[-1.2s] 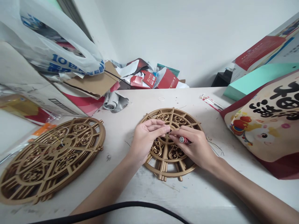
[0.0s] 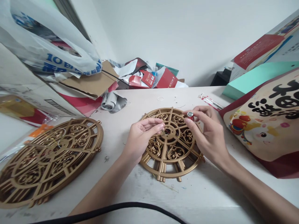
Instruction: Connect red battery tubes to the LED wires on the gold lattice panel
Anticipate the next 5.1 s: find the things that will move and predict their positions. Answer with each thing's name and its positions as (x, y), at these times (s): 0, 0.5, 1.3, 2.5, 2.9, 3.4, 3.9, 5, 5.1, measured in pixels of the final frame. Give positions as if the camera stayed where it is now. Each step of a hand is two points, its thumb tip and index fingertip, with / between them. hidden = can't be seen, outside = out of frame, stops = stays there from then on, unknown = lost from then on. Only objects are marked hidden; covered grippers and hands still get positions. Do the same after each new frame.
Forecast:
red battery tube: (192, 116) (173, 121) (171, 120) (172, 124) (172, 125) (171, 126) (176, 130) (173, 128) (172, 127)
left hand: (165, 125)/(163, 122) (162, 122)/(160, 121) (162, 123)/(160, 121) (166, 126)/(165, 123) (168, 129)/(169, 125) (169, 129)/(168, 126) (171, 133)/(170, 130) (165, 126)/(163, 124) (162, 124)/(160, 122)
right hand: (188, 120)/(183, 115) (184, 117)/(183, 123) (181, 120)/(175, 123) (177, 131)/(168, 121) (175, 131)/(167, 120) (176, 132)/(167, 121) (182, 128)/(172, 123) (170, 116)/(172, 118) (174, 117)/(175, 120)

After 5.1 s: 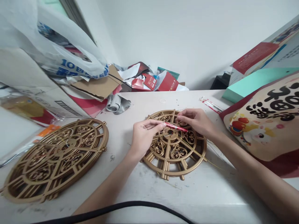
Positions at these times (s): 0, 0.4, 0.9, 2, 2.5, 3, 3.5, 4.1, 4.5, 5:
red battery tube: (176, 127) (171, 122) (169, 117) (170, 118) (170, 118) (171, 118) (171, 118) (171, 118) (173, 119) (181, 116)
left hand: (166, 124)/(165, 123) (160, 121)/(158, 121) (159, 119)/(155, 118) (160, 119)/(156, 119) (160, 119)/(156, 119) (160, 120)/(157, 120) (160, 120)/(157, 119) (161, 120)/(157, 119) (162, 120)/(159, 120) (165, 121)/(162, 120)
right hand: (177, 118)/(178, 121) (185, 119)/(185, 119) (185, 120)/(182, 118) (185, 120)/(182, 120) (186, 120)/(182, 119) (186, 120)/(182, 119) (185, 121)/(182, 120) (185, 121)/(182, 120) (183, 122)/(179, 116) (190, 114)/(187, 118)

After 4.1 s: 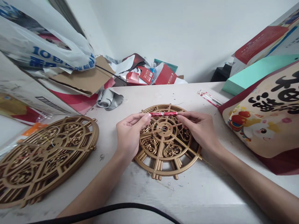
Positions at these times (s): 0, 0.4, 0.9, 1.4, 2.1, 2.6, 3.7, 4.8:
red battery tube: (164, 114) (165, 115) (174, 111) (187, 111) (179, 131) (184, 124) (195, 115) (195, 112)
left hand: (151, 116)/(148, 115) (152, 116)/(150, 116) (156, 117)/(154, 116) (169, 132)/(172, 128) (163, 132)/(168, 118) (167, 138)/(169, 117) (170, 136)/(169, 120) (147, 151)/(139, 148)
right hand: (179, 117)/(176, 116) (177, 118)/(172, 112) (184, 109)/(181, 113) (191, 105)/(186, 114) (171, 135)/(181, 140) (174, 126)/(183, 134) (183, 112)/(195, 125) (186, 111)/(195, 125)

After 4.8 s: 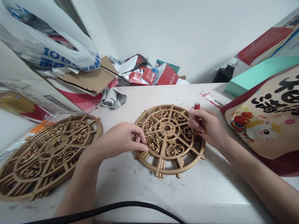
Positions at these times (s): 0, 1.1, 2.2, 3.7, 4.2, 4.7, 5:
red battery tube: (198, 112) (208, 106) (210, 106) (190, 119) (179, 126) stops
thin dark LED wire: hidden (141, 118) (144, 110) hidden hidden hidden hidden
thin yellow LED wire: hidden hidden (211, 145) (186, 141) (217, 143) stops
left hand: (150, 149)/(143, 146) (144, 111)/(143, 114) (137, 107)/(138, 109) (158, 118)/(158, 115) (166, 125)/(169, 121) (171, 129)/(174, 124) (171, 131)/(175, 125)
right hand: (189, 111)/(198, 124) (195, 104)/(196, 112) (193, 107)/(196, 110) (176, 122)/(176, 127) (173, 129)/(179, 135) (173, 131)/(176, 135) (174, 131)/(179, 136)

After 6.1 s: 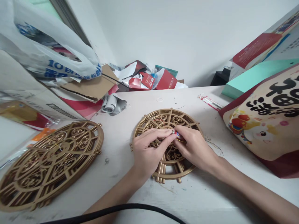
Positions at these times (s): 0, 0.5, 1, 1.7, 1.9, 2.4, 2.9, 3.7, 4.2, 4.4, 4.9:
red battery tube: (178, 135) (175, 131) (154, 114) (155, 115) (156, 115) (158, 117) (156, 116) (159, 118) (163, 121) (164, 122) (164, 124)
thin yellow LED wire: (216, 146) (216, 147) (216, 150) (217, 157) stops
left hand: (173, 137)/(174, 136) (164, 126)/(163, 126) (140, 115)/(138, 116) (140, 115)/(138, 116) (141, 115)/(139, 116) (144, 116)/(142, 117) (142, 115)/(141, 116) (144, 116)/(142, 118) (147, 117)/(145, 119) stops
right hand: (176, 139)/(177, 143) (174, 135)/(179, 142) (179, 122)/(177, 129) (196, 109)/(190, 109) (195, 109)/(190, 108) (179, 122)/(175, 126) (184, 116)/(180, 118) (177, 124)/(177, 130) (178, 126)/(181, 134) (179, 128)/(181, 136) (178, 133)/(179, 141)

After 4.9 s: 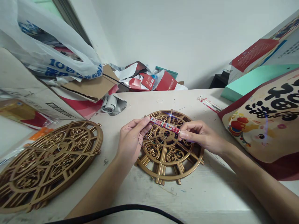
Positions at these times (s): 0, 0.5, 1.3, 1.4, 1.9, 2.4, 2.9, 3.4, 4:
red battery tube: (165, 125) (165, 124) (165, 126) (164, 125) (165, 124) (198, 95) (196, 94) (191, 100) (190, 102)
thin dark LED wire: (139, 138) (139, 138) (139, 138) (139, 138) (153, 143) (169, 148) (162, 146) stops
thin yellow LED wire: (217, 160) (217, 160) (217, 160) (218, 160) (217, 160) (215, 151) (217, 156) (219, 159) (220, 161)
left hand: (150, 119)/(148, 121) (149, 118)/(148, 120) (151, 119)/(149, 121) (150, 119)/(148, 120) (152, 119)/(153, 122) (186, 165)/(185, 162) (181, 196)/(217, 204) (118, 114)/(140, 118) (133, 140)/(131, 143)
right hand: (179, 135)/(180, 142) (180, 133)/(180, 140) (178, 137)/(180, 145) (178, 135)/(181, 143) (178, 129)/(181, 140) (203, 105)/(195, 107) (202, 104)/(197, 106) (196, 107)/(192, 115) (194, 108)/(193, 117)

